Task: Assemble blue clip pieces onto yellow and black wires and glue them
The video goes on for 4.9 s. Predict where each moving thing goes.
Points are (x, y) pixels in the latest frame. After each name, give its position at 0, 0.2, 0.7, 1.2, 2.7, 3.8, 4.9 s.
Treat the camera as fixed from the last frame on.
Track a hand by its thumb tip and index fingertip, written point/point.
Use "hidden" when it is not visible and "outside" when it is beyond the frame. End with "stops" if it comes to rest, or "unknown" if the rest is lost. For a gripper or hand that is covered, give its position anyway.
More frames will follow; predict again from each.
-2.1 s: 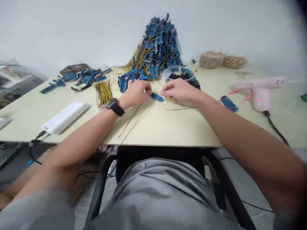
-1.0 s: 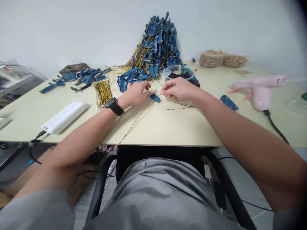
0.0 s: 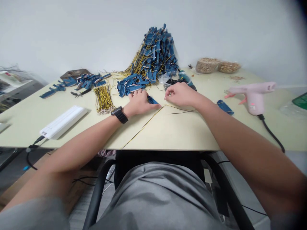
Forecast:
blue clip piece with wires: (153, 100) (154, 101) (156, 96) (159, 90) (157, 92) (153, 98) (155, 95)
left hand: (160, 107)/(149, 99) (159, 108)/(151, 100) (161, 105)/(154, 91) (156, 91)/(152, 93) (151, 91)/(148, 96) (154, 107)/(150, 96) (150, 87)/(147, 90)
right hand: (166, 99)/(167, 101) (164, 97)/(166, 100) (154, 96)/(153, 90) (162, 92)/(156, 84) (161, 92)/(152, 88) (164, 92)/(161, 94) (157, 95)/(157, 98)

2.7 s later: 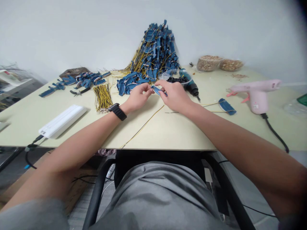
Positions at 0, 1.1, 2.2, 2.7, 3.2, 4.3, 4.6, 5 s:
blue clip piece with wires: (157, 91) (153, 96) (156, 94) (147, 94) (146, 94) (146, 93) (145, 98) (146, 99)
pink hot glue gun: (257, 93) (257, 93) (257, 93) (257, 93) (257, 93) (252, 70) (216, 74) (166, 81)
left hand: (151, 89)/(148, 94) (154, 106)/(150, 95) (150, 85)/(147, 89) (146, 88)/(147, 97) (145, 80)/(148, 95) (140, 89)/(152, 91) (139, 97)/(151, 96) (139, 101)/(144, 96)
right hand: (161, 91)/(152, 87) (164, 91)/(162, 93) (157, 93)/(157, 97) (149, 94)/(147, 97) (145, 92)/(145, 93) (236, 92)/(239, 90) unknown

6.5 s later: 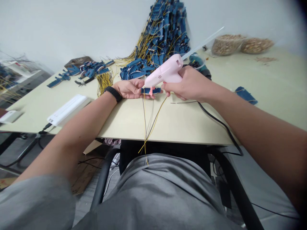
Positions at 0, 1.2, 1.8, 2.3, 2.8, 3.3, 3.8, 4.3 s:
pink hot glue gun: (167, 71) (169, 72) (169, 71) (168, 72) (168, 71) (170, 72) (172, 72) (174, 71)
left hand: (143, 90)/(147, 88) (140, 94)/(142, 90) (143, 90)/(151, 83) unknown
right hand: (156, 91)/(166, 89) (161, 93)/(169, 90) (165, 90)/(168, 92) (161, 92)/(168, 91) (161, 92)/(168, 90) (160, 92)/(174, 92) (164, 92)/(172, 94) (167, 92)/(173, 91)

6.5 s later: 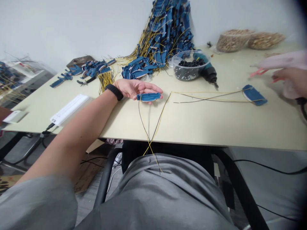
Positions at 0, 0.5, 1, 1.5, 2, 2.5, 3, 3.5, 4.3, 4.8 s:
blue clip piece with wires: (149, 97) (149, 98) (149, 97) (147, 99) (155, 90) (159, 91) (162, 94) (164, 89) stops
loose yellow wire: (158, 123) (158, 123) (158, 123) (158, 123) (158, 123) (155, 120) (126, 95) (126, 95) (128, 95) (132, 96)
left hand: (135, 100)/(158, 95) (135, 101)/(158, 96) (136, 101)/(157, 96) (137, 100)/(151, 97) unknown

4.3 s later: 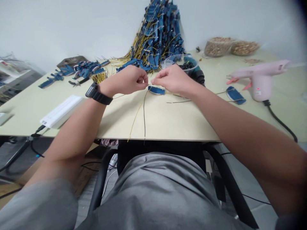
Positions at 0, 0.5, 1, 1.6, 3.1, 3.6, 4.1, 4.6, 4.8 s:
loose yellow wire: (122, 95) (126, 96) (127, 95) (129, 93) (153, 105) (144, 120) (136, 117) (128, 106) (129, 106)
left hand: (145, 87)/(144, 87) (129, 64)/(124, 75) (141, 70)/(137, 74) (142, 74)/(139, 75) (140, 97)/(148, 76) (158, 84)/(154, 93) (160, 92)/(153, 94) (158, 96)/(150, 97) (157, 96)/(151, 97)
right hand: (150, 84)/(155, 86) (148, 87)/(153, 86) (150, 85)/(155, 85) (159, 72)/(170, 67) (171, 73)/(188, 71) (154, 86)/(165, 82) (159, 86)/(166, 84) (157, 89)/(160, 87) (157, 89)/(160, 87)

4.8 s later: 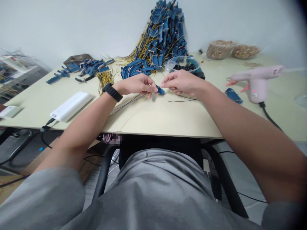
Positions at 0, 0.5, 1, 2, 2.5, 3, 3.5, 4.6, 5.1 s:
loose yellow wire: (134, 102) (134, 102) (137, 109) (140, 109) (138, 111) (138, 111) (137, 110) (135, 110) (134, 110)
left hand: (159, 95)/(153, 95) (157, 96)/(149, 97) (159, 102)/(150, 102) (157, 93)/(147, 96) (166, 96)/(156, 80) (164, 96)/(157, 82) (162, 96)/(161, 85) (162, 96)/(157, 93) (160, 91)/(157, 93)
right hand: (160, 88)/(163, 86) (159, 89)/(164, 86) (157, 90)/(166, 89) (162, 89)/(165, 87) (160, 89)/(166, 87) (162, 90)/(166, 87) (166, 91)/(165, 90) stops

